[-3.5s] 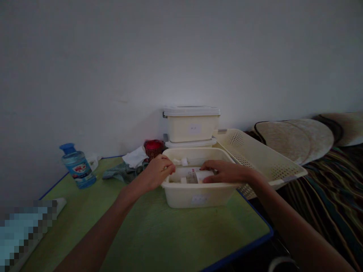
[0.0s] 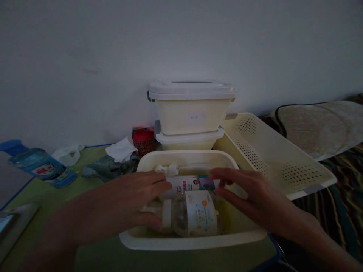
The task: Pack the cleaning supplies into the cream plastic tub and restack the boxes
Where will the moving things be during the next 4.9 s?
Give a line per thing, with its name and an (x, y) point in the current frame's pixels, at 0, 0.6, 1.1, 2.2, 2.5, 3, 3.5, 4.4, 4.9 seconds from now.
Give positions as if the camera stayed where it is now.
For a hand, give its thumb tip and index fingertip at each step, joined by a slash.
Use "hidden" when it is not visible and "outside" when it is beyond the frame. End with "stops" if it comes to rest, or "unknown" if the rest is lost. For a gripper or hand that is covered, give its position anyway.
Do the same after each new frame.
white lid with grey handle: (192, 85) (196, 80) (196, 78) (200, 170) (193, 177) (192, 186) (192, 187) (191, 184) (190, 183)
right hand: (217, 182)/(210, 175) (244, 86)/(237, 81) (240, 77)/(241, 74) (282, 209)/(289, 182) (259, 213)/(267, 191) (255, 226)/(264, 206) (229, 191)/(220, 150) (244, 189)/(257, 159) unknown

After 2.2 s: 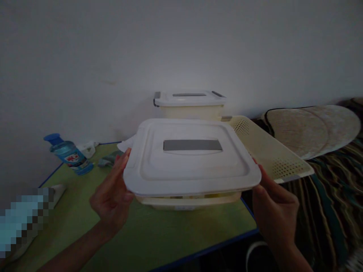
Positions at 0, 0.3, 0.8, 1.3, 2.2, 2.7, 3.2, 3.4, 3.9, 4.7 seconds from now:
white lid with grey handle: (192, 153) (189, 163) (188, 171) stops
empty cream tub with grey latches: (190, 111) (190, 111) (190, 111) (190, 111) (190, 111) (190, 111) (190, 111) (190, 111) (190, 111) (189, 101)
white lid with grey handle: (190, 97) (190, 97) (190, 97) (190, 97) (190, 97) (190, 97) (190, 97) (190, 97) (190, 97) (190, 70)
left hand: (134, 189)/(124, 160) (138, 195)/(131, 168) (139, 200)/(137, 177) (165, 172)/(166, 141) (151, 170)/(129, 140) (150, 176)/(125, 149) (149, 176)/(123, 146) (150, 176)/(123, 143) (160, 128)/(161, 124) (164, 120)/(164, 105)
right hand: (248, 179)/(256, 162) (237, 188)/(245, 173) (233, 196)/(240, 182) (212, 168)/(208, 141) (227, 171)/(240, 150) unknown

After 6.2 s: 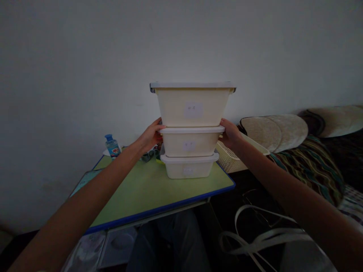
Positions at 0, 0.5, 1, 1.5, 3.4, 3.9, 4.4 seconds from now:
cream plastic tub with bottles: (189, 168) (189, 168) (189, 160) (190, 148) (187, 134) stops
white lid with grey handle: (189, 158) (189, 158) (190, 153) (190, 143) (188, 133) stops
cream box with closed lid: (191, 142) (190, 140) (190, 136) (191, 128) (189, 121) stops
empty cream tub with grey latches: (192, 107) (192, 105) (192, 104) (192, 101) (190, 100) (192, 90) (194, 97)
white lid with grey handle: (192, 85) (191, 84) (192, 85) (192, 86) (190, 87) (191, 75) (194, 78)
left hand: (167, 128)/(168, 117) (166, 126)/(167, 117) (167, 123)/(168, 116) (172, 117)/(172, 113) unknown
right hand: (216, 121)/(214, 119) (216, 120)/(213, 119) (214, 118)/(212, 117) (209, 112)/(208, 112) (203, 107)/(203, 108) (205, 98)/(204, 97) (211, 108)/(210, 103)

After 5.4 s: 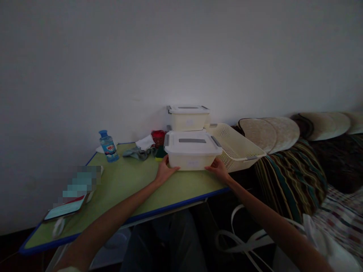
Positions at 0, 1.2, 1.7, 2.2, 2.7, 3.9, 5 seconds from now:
right hand: (206, 168)/(207, 157) (215, 137)/(207, 136) (211, 142)/(207, 136) (211, 142)/(208, 136) (212, 141)/(209, 136) (212, 142)/(210, 137) (215, 152)/(214, 146)

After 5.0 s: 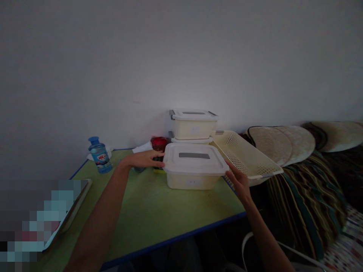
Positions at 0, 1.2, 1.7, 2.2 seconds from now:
white lid with grey handle: (195, 157) (200, 110) (193, 112) (195, 112)
left hand: (164, 167)/(171, 158) (186, 117)/(182, 115) unknown
right hand: (226, 170)/(224, 161) (225, 106)/(221, 106) (217, 109)/(213, 115) (220, 109)/(215, 116)

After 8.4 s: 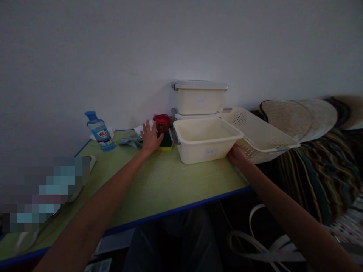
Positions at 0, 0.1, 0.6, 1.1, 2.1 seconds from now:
yellow and green sponge: (166, 142) (166, 142) (160, 146) (158, 146) (146, 143)
left hand: (163, 134)/(157, 123) (160, 139)/(156, 130) (146, 147)/(148, 143) (157, 148)/(157, 141) (136, 133)/(146, 133)
right hand: (227, 139)/(225, 136) (226, 142)/(224, 144) (225, 172)/(218, 172) (159, 151)/(160, 141) (148, 153)/(152, 136)

